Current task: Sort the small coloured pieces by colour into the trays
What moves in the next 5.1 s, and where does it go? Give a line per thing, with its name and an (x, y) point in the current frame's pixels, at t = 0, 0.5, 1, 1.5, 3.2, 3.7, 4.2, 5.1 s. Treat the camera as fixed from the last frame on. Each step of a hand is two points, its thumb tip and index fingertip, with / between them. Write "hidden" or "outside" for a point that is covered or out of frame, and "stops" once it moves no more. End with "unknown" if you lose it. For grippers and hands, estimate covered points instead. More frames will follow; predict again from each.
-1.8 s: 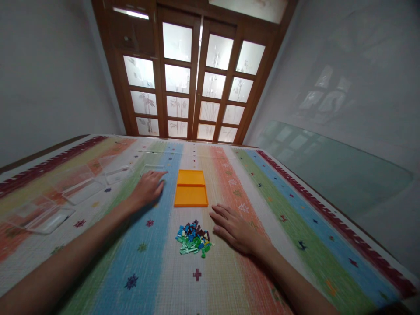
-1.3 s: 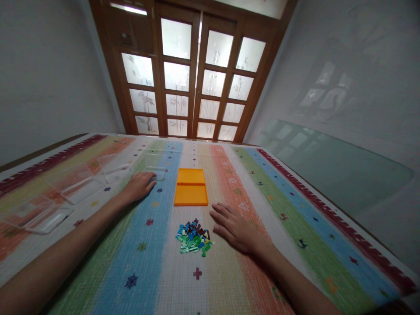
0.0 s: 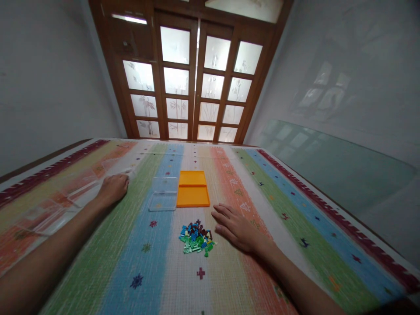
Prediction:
large clear hinged plastic case: (119, 170) (134, 191) (133, 200) stops
clear hinged plastic case: (79, 187) (79, 187) (79, 187) (86, 188) (222, 191) stops
small clear case with white label: (45, 218) (45, 218) (45, 218) (45, 218) (45, 218) (88, 209) (138, 200) (243, 197)
left hand: (129, 182)/(130, 184) (133, 208)/(137, 208) (125, 203)/(130, 201) (95, 196)/(94, 201) (86, 221)/(75, 215) unknown
right hand: (216, 228)/(211, 216) (216, 229)/(209, 216) (216, 229)/(210, 215) (216, 229)/(210, 215) (230, 206)/(233, 210) (230, 207)/(229, 208) (217, 216)/(215, 203) (249, 206)/(250, 211)

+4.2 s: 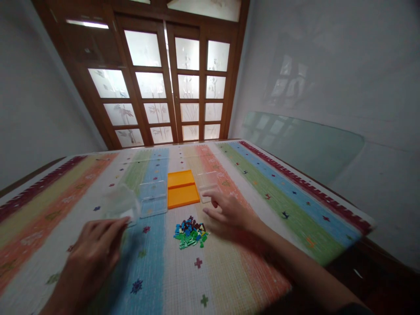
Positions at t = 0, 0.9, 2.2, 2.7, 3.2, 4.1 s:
small clear case with white label: (122, 207) (228, 187) (227, 186) (227, 189) (230, 189) (231, 190)
left hand: (118, 234)/(128, 220) (129, 221)/(133, 212) (132, 227)/(133, 229) (135, 227)/(135, 227) (136, 225)/(133, 224) (131, 228)/(133, 219)
right hand: (206, 209)/(203, 197) (235, 195)/(238, 199) (222, 204)/(218, 199) (225, 202)/(220, 190) (230, 200)/(224, 190) (207, 222)/(205, 224)

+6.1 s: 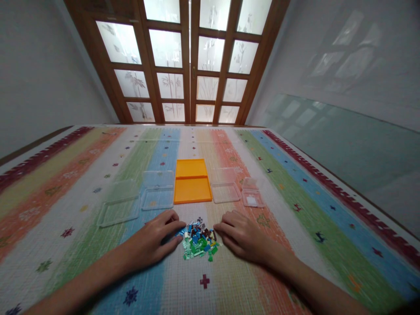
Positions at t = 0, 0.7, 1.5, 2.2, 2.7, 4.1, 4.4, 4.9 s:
small round blue piece: hidden hidden hidden (174, 234) (141, 211) (134, 205) stops
small blue brick: hidden hidden hidden hidden (139, 212) (126, 210) stops
left hand: (180, 237)/(190, 229) (181, 238)/(189, 233) (169, 233)/(177, 241) (166, 231)/(177, 236) (133, 213)/(144, 211) (179, 246)/(183, 232) (181, 238)/(185, 235) (177, 237)/(184, 237)

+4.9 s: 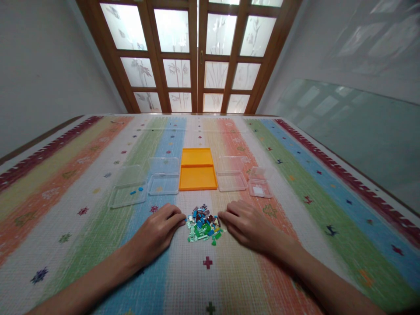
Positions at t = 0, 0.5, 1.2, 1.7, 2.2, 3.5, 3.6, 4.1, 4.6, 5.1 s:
tiny blue piece: (185, 219) (134, 183) (132, 188) stops
small green brick: hidden hidden hidden hidden hidden hidden hidden (189, 233) (176, 210) (160, 178)
left hand: (182, 221)/(188, 222) (132, 186)/(135, 184) (132, 190)/(133, 188) (144, 200)/(151, 196) (191, 243)/(192, 228) (186, 234)/(189, 234) (186, 235)/(190, 236) (187, 236)/(192, 237) (176, 215)/(178, 210) (167, 178)/(159, 177)

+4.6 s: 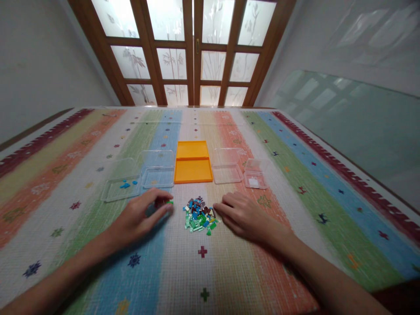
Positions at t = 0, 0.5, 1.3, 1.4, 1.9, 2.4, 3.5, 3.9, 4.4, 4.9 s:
small green brick: (171, 202) (153, 171) (165, 179) stops
short dark brown brick: hidden hidden hidden hidden hidden hidden (188, 190) (194, 169) stops
left hand: (170, 207)/(172, 202) (160, 171)/(153, 170) (164, 174)/(166, 174) (162, 173)/(165, 173) (186, 210)/(189, 213) (183, 212)/(180, 216) (185, 193)/(187, 194) (190, 172)/(193, 175) (192, 198)/(200, 198) (180, 214)/(190, 210)
right hand: (220, 212)/(218, 214) (220, 213)/(219, 214) (221, 213)/(220, 215) (221, 213)/(220, 215) (221, 213)/(220, 215) (221, 214)/(220, 215) (221, 213)/(220, 215) (218, 215)/(212, 209) (219, 216)/(210, 211) (219, 212)/(219, 215)

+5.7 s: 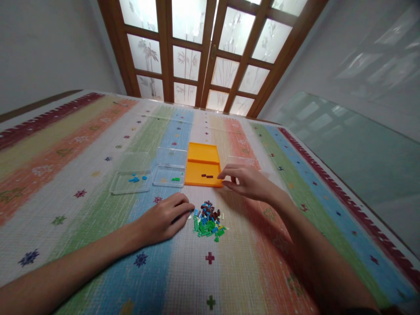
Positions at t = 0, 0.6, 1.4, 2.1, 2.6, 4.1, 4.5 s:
tiny dark brown piece: hidden (216, 209) (218, 195) (215, 172) stops
right hand: (224, 182)/(219, 184) (225, 213)/(218, 218) (221, 197)/(218, 200) (222, 185)/(215, 185) (217, 210)/(207, 208) (212, 205)/(205, 207) (214, 203)/(207, 205)

